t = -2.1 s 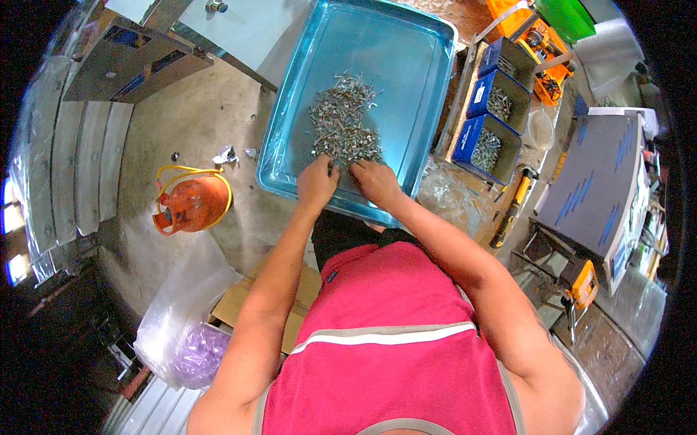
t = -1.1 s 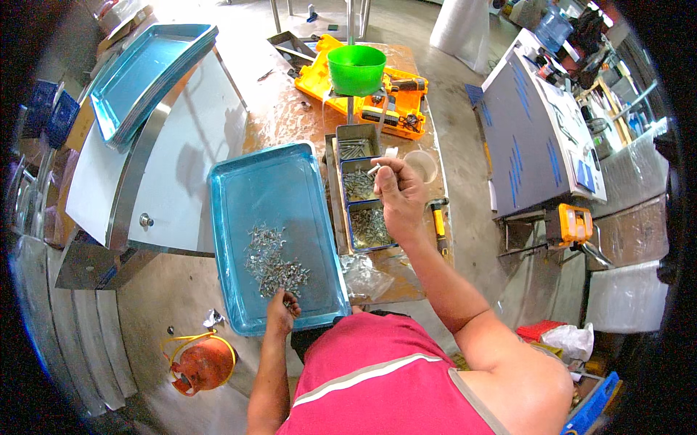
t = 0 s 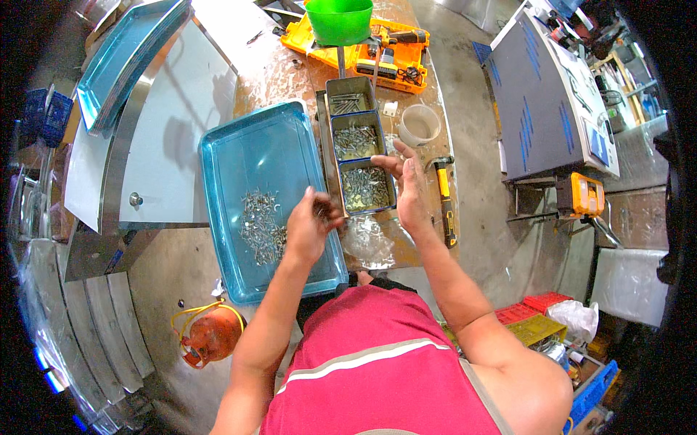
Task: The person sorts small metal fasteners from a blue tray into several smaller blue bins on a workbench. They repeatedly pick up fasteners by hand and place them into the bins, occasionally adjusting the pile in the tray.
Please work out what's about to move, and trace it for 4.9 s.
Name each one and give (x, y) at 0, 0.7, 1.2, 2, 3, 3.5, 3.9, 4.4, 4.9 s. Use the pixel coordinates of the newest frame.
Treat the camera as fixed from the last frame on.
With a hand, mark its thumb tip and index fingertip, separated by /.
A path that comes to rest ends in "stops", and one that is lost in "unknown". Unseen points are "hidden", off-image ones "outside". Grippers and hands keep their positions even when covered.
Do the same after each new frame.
left hand: (308, 190)/(326, 200) (295, 233)/(287, 225) (301, 249)/(289, 235) (294, 253)/(290, 246) (281, 245)/(275, 239) (268, 259)/(255, 246) (254, 268)/(255, 262) (288, 267)/(282, 260) (290, 263)/(283, 261)
right hand: (410, 159)/(395, 145) outside outside outside outside (312, 222)/(313, 218) (306, 242)/(304, 236) (299, 259)/(293, 256) (303, 235)/(301, 238)

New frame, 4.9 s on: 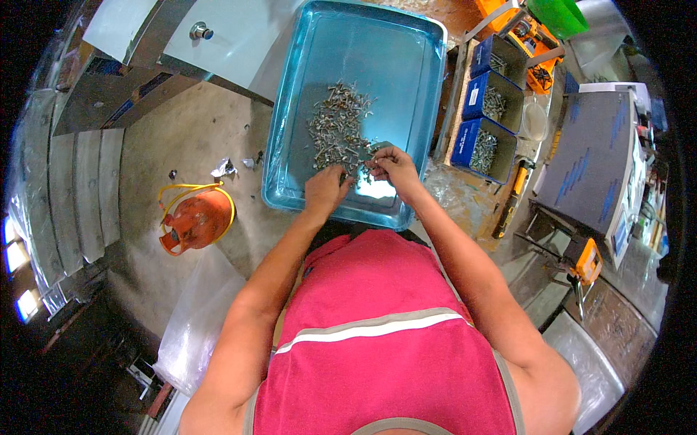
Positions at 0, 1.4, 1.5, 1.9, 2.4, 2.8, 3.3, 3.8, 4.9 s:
left hand: (348, 179)/(340, 173) (485, 114)/(489, 109) (488, 120)/(495, 115) (468, 155)/(481, 138) (359, 178)/(360, 167) (336, 166)/(333, 156) (346, 188)/(347, 175) (350, 186)/(350, 176) (318, 170)/(319, 169)
right hand: (380, 157)/(374, 158) (545, 159)/(523, 138) (545, 160)/(523, 138) (514, 157)/(513, 141) (395, 184)/(390, 171) (393, 178)/(393, 168) (359, 188)/(365, 184) (390, 182)/(383, 185) (366, 189)/(367, 183)

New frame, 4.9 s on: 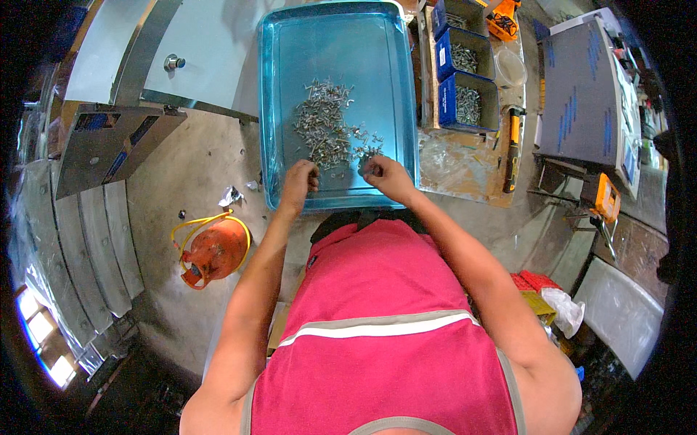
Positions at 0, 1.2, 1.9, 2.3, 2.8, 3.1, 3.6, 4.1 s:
left hand: (316, 168)/(317, 168) (415, 96)/(415, 86) (472, 54)/(468, 42) (421, 54)/(411, 41) (327, 164)/(323, 160) (349, 170)/(345, 162) (353, 167)/(348, 160) (347, 164)/(348, 164)
right hand: (366, 175)/(366, 169) (488, 112)/(488, 111) (516, 88)/(517, 86) (529, 79)/(508, 66) (443, 131)/(441, 124) (367, 173)/(369, 168) (376, 162)/(375, 166) (375, 164)/(376, 160)

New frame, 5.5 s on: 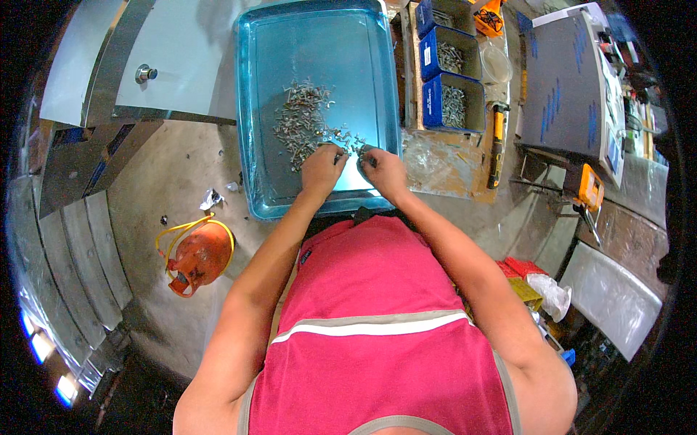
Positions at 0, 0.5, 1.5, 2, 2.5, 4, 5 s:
left hand: (345, 157)/(339, 152) (328, 151)/(332, 155) (445, 110)/(442, 103) (413, 120)/(411, 111) (316, 168)/(310, 165) (470, 45)/(468, 33) (326, 171)/(321, 161)
right hand: (365, 163)/(367, 159) (362, 163)/(367, 164) (445, 184)/(441, 182) outside outside (496, 58)/(500, 55) (351, 154)/(353, 149)

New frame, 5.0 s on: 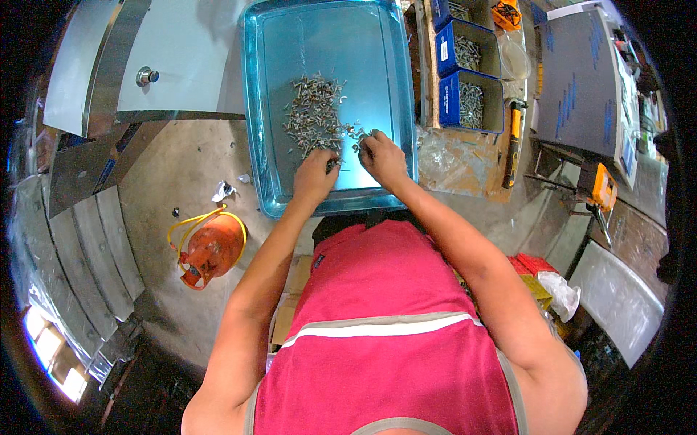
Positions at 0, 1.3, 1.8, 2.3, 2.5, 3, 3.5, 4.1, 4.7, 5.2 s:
small handful of silver bolts: hidden hidden hidden hidden hidden hidden (379, 190) (394, 189) (410, 187) (472, 169)
small handful of metal screws: hidden hidden hidden hidden hidden hidden hidden hidden (424, 79) (437, 54)
left hand: (338, 168)/(334, 158) (342, 147)/(341, 141) (361, 153)/(351, 146) (322, 138)/(327, 145) (326, 145)/(321, 152) (333, 172)/(327, 166) (342, 166)/(334, 161) (352, 149)/(341, 148) (441, 83)/(425, 80) (417, 15)/(455, 39)
right hand: (364, 150)/(366, 145) (391, 163)/(382, 161) (376, 170)/(376, 169) (360, 167)/(361, 160) (351, 164)/(356, 156) (347, 167)/(348, 157) (377, 177)/(368, 187) (379, 174)/(378, 190) (415, 171)/(399, 175) (500, 153)/(470, 144)

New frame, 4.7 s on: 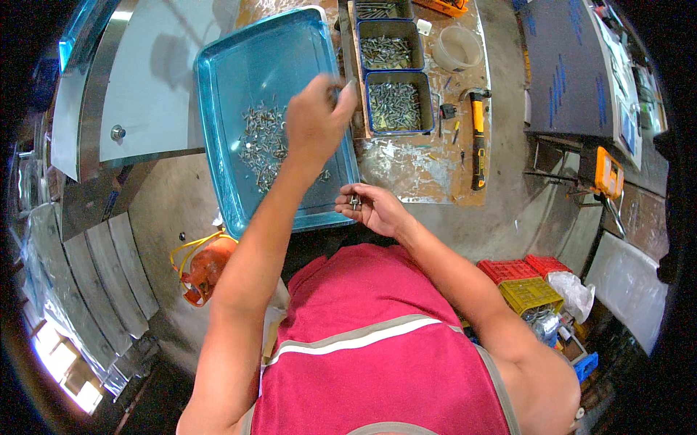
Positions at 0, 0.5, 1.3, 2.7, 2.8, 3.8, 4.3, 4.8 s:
small handful of silver bolts: (355, 201) (395, 175) (417, 141) hidden hidden hidden hidden hidden
small handful of metal screws: (333, 92) (343, 63) hidden hidden hidden hidden hidden hidden
few small metal fasteners: hidden hidden hidden hidden hidden (347, 190) (371, 195) (371, 189)
left hand: (349, 92)/(338, 92) (312, 32)/(361, 42) (355, 46)/(363, 48) (307, 179)/(302, 175) (307, 182)/(301, 177) (308, 182)/(306, 175) (327, 181)/(325, 183) (330, 180)/(328, 177)
right hand: (358, 184)/(343, 190) (432, 152)/(387, 149) (473, 133)/(422, 109) (335, 180)/(334, 175) (335, 182)/(335, 176) (345, 172)/(335, 178) (364, 171)/(359, 176) (362, 173)/(357, 175)

